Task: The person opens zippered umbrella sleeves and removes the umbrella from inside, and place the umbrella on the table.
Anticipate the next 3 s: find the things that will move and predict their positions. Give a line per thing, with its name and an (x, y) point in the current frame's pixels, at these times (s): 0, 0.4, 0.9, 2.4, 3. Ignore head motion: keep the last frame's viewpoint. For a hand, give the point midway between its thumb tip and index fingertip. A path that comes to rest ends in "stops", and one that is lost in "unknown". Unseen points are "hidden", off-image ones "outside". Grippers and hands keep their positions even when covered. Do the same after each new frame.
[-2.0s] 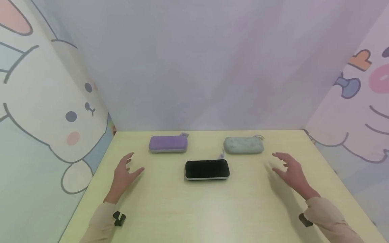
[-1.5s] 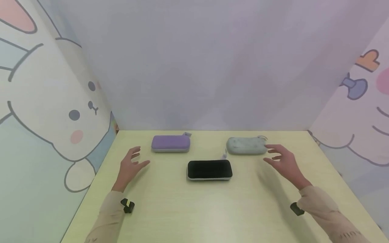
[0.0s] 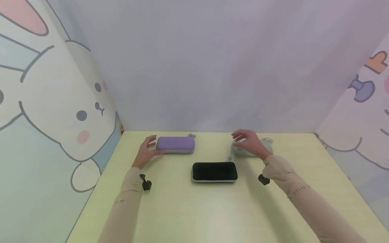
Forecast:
right hand: (234, 141) (225, 140) (215, 136) (192, 138) (191, 137)

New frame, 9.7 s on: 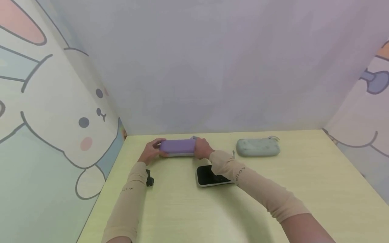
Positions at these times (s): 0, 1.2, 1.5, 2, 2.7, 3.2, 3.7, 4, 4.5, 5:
right hand: (196, 150) (189, 153) (188, 154) (186, 155) (182, 156) (180, 156) (175, 156) (174, 156) (178, 156) (179, 156)

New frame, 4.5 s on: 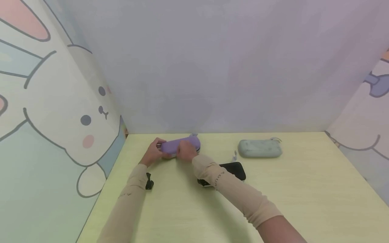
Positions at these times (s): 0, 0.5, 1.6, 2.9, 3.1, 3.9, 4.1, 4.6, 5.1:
left hand: (167, 149) (167, 152) (169, 159) (174, 161) stops
right hand: (180, 155) (181, 156) (185, 155) (190, 152) (190, 151) (191, 153) (191, 153) (192, 156) (191, 159)

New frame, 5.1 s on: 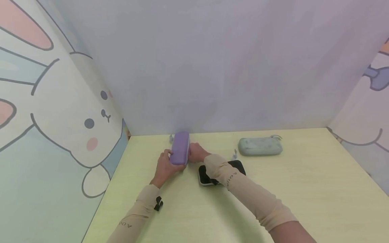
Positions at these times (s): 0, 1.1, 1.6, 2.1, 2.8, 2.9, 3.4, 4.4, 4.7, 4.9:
left hand: (177, 161) (177, 162) (177, 161) (174, 152) (179, 156) stops
right hand: (191, 158) (191, 165) (188, 168) (189, 167) (189, 167) (189, 167) (193, 165) (198, 162) stops

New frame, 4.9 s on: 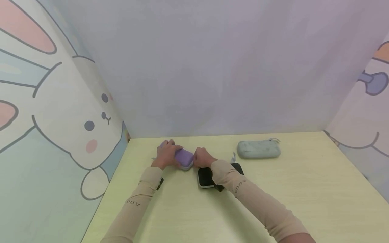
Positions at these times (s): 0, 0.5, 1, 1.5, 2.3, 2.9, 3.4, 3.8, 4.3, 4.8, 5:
left hand: (181, 158) (182, 158) (182, 158) (178, 157) (165, 155) stops
right hand: (197, 164) (197, 164) (198, 164) (198, 162) (199, 163) (198, 165) (197, 166) (195, 166) (191, 166) (189, 165) (188, 165)

